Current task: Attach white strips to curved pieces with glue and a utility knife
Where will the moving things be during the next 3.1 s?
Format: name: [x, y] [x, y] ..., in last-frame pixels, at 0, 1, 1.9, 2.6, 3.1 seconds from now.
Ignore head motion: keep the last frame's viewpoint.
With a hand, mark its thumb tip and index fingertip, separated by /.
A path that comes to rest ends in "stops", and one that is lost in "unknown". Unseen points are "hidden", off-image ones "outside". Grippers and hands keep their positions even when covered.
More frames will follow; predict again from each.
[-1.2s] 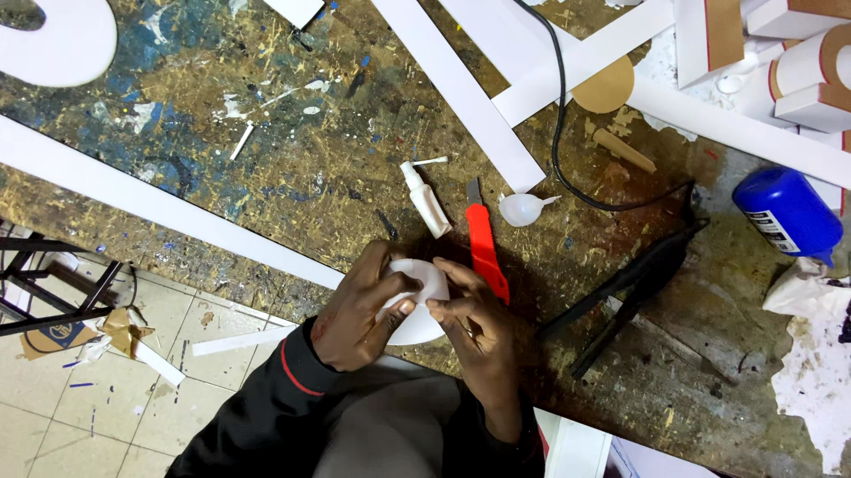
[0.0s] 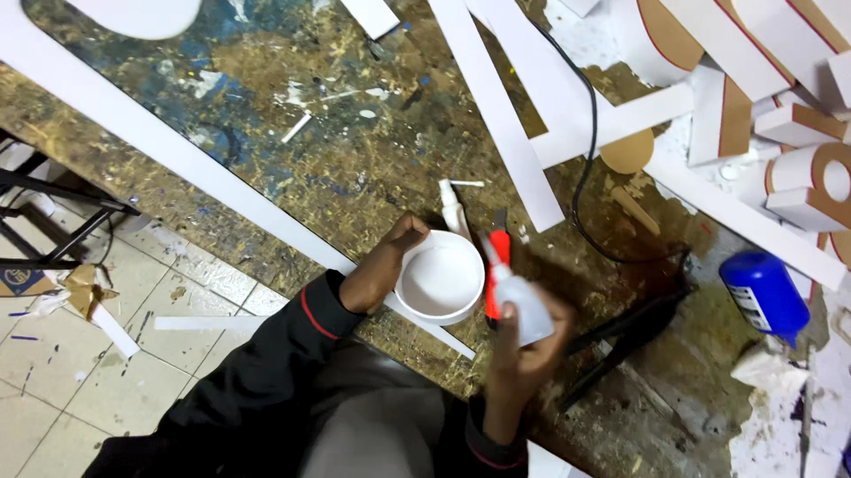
white round cup-shaped piece: [440, 278] [441, 287] [440, 284] [436, 308] [450, 330]
small translucent glue bottle: [523, 307] [479, 310] [507, 316] [562, 265] [562, 265]
left hand: [426, 225]/[422, 242] [432, 238]/[426, 252] [426, 237]/[425, 250] [435, 271]/[439, 273] [447, 333]/[454, 316]
right hand: [508, 304]/[537, 293] [467, 309]/[488, 291] [493, 314]/[516, 302] [518, 308]/[525, 300] [465, 349]/[466, 333]

